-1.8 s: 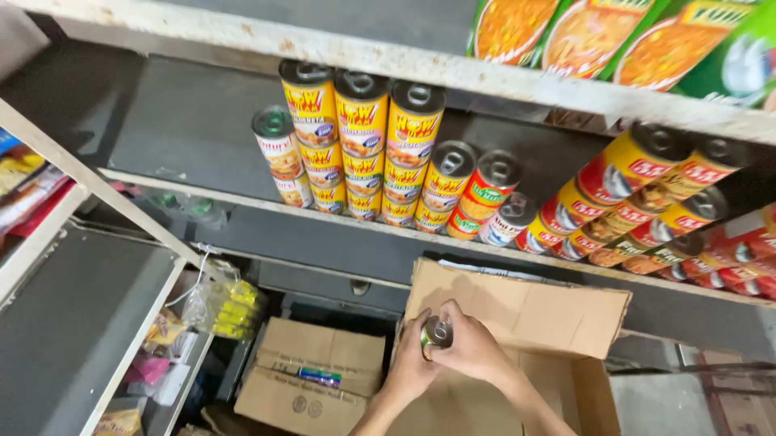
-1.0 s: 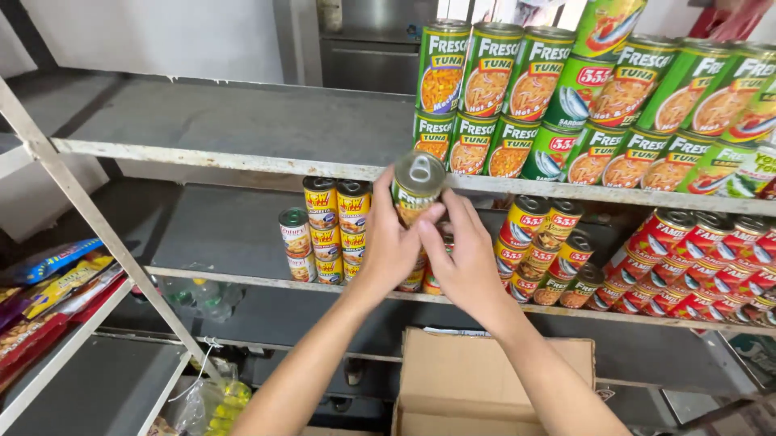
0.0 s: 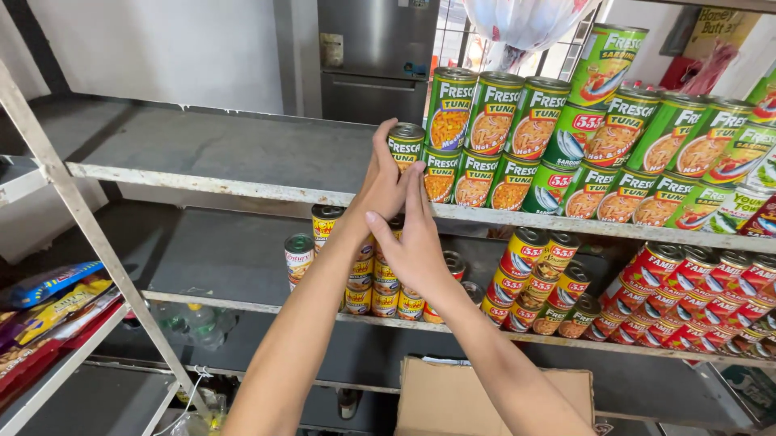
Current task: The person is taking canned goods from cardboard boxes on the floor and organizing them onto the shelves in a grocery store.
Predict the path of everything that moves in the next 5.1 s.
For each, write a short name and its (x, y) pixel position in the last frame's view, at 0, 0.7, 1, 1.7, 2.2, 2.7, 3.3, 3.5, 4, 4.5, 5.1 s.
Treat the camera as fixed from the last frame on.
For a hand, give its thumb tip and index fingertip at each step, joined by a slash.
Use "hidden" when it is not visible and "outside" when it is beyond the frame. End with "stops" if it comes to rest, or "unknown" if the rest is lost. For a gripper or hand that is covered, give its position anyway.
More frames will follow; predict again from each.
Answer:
green Fresca tuna can: (405, 150) (397, 155) (399, 152) (400, 155) (401, 157) (400, 158) (403, 180) (403, 180) (403, 180) hidden hidden
JRS Express cardboard box: (485, 406) (485, 406) (485, 406) (485, 406) (485, 406) (485, 406) (485, 406) (485, 406) outside outside outside
left hand: (418, 163)/(391, 120) (416, 167)/(388, 125) (415, 164)/(388, 122) (413, 169)/(388, 120) (427, 184)/(374, 109) (427, 184)/(384, 121) (403, 294)/(370, 255) (420, 424)/(391, 388) outside outside outside
right hand: (370, 215)/(422, 165) (374, 228)/(417, 177) (376, 229)/(415, 180) (382, 236)/(411, 188) (389, 237)/(412, 194) (392, 237)/(414, 196) (456, 419)/(461, 391) outside outside (561, 415)/(563, 382) (550, 428)/(547, 406)

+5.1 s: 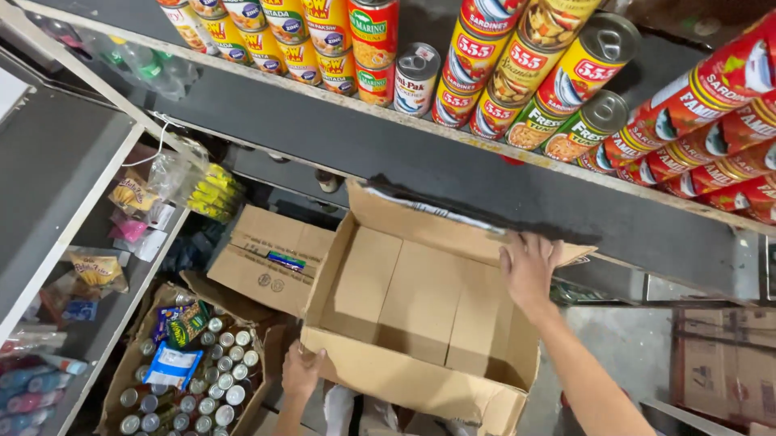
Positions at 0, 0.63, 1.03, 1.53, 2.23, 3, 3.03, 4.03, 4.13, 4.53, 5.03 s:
JRS Express cardboard box: (424, 309) (423, 341) (428, 325) (434, 318) (398, 358) outside outside outside outside outside outside
left hand: (326, 352)/(300, 339) (294, 360)/(270, 344) (301, 319)/(286, 311) (333, 323)/(309, 298) (300, 374)/(287, 381) outside outside outside outside outside outside
right hand: (502, 255)/(509, 235) (516, 389)/(532, 371) (556, 378)/(553, 370) (533, 369)/(539, 367) (532, 366)/(521, 359) (385, 352)/(383, 347) (380, 356)/(378, 351) outside outside outside outside

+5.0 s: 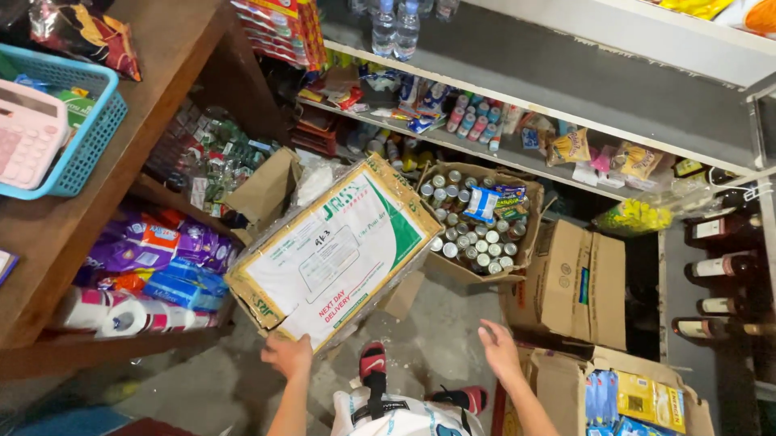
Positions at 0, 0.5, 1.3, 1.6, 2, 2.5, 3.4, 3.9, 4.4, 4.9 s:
JRS Express cardboard box: (336, 254) (461, 266) stops
left hand: (308, 333)/(265, 336) (380, 331)/(377, 309) (556, 423)/(573, 412) outside outside outside outside (576, 424)/(546, 425) (559, 433)/(541, 435) (529, 406)/(527, 402)
right hand: (480, 330)/(482, 319) (513, 389)/(516, 382) outside outside outside outside outside outside outside outside

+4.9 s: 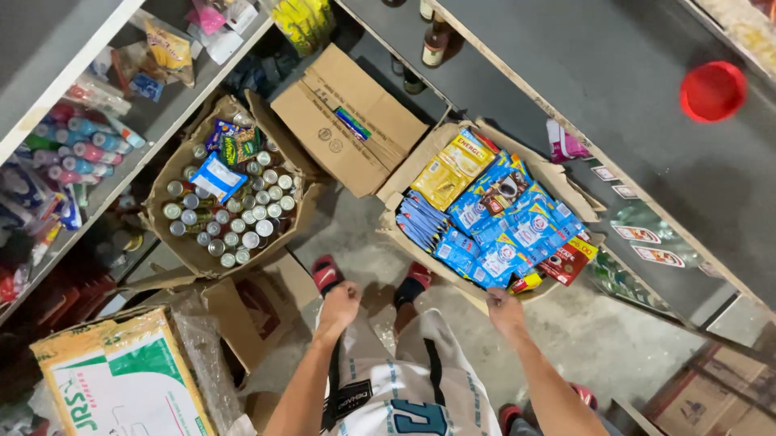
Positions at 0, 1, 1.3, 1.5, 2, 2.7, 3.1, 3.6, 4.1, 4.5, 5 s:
JRS Express cardboard box: (127, 378) outside outside outside outside (289, 231) (312, 174) (297, 121) (308, 102) (317, 124) (297, 134)
left hand: (356, 293)/(356, 288) outside outside outside outside (189, 259)/(168, 277) (218, 171)/(179, 161) (219, 132)/(176, 116) (227, 136)/(194, 125) (249, 151)/(236, 152) (273, 190)/(261, 184)
right hand: (488, 295)/(489, 289) (237, 297)/(237, 287) (152, 321)/(150, 291) (135, 339)/(141, 302) (171, 327)/(180, 301) (427, 218)/(442, 218) (434, 204)/(444, 216) (411, 133)/(412, 144) (417, 109)/(424, 116) (415, 158)/(416, 152) (396, 161)/(399, 149)

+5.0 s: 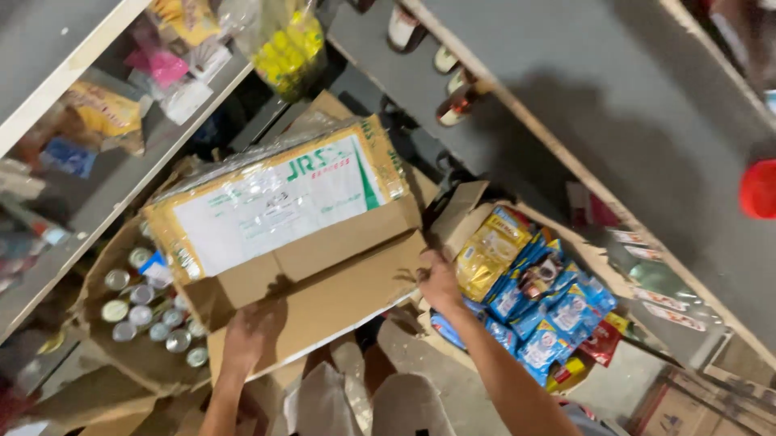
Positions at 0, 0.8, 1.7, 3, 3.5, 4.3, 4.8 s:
JRS Express cardboard box: (297, 248) (307, 241) (297, 233) (295, 230) (295, 230) (295, 230) (293, 207)
left hand: (270, 314)/(254, 303) (298, 275)/(290, 272) (217, 198)/(202, 188) unknown
right hand: (422, 269)/(424, 253) (441, 270)/(440, 261) (425, 244)/(430, 231) unknown

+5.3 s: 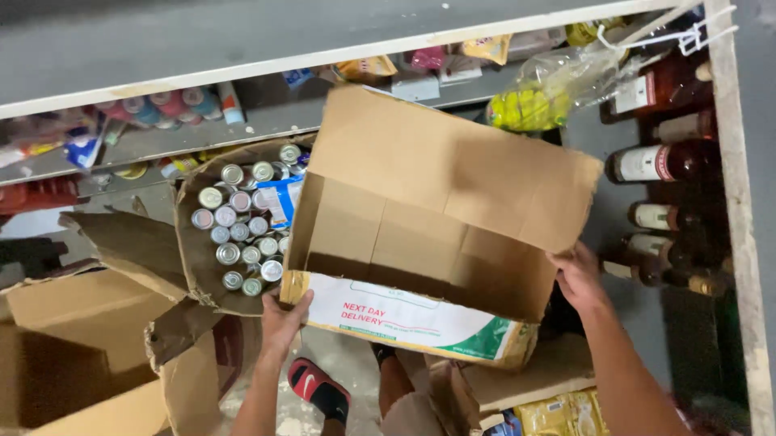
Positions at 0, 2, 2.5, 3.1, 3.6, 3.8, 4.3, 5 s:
JRS Express cardboard box: (422, 242) hidden (129, 421) stops
right hand: (551, 250)/(551, 233) (282, 363)/(275, 355) (345, 314)/(340, 307) (353, 250)/(355, 238) (358, 226)/(341, 194) (361, 219)/(344, 194) (360, 224)/(350, 195) (340, 272)/(315, 235)

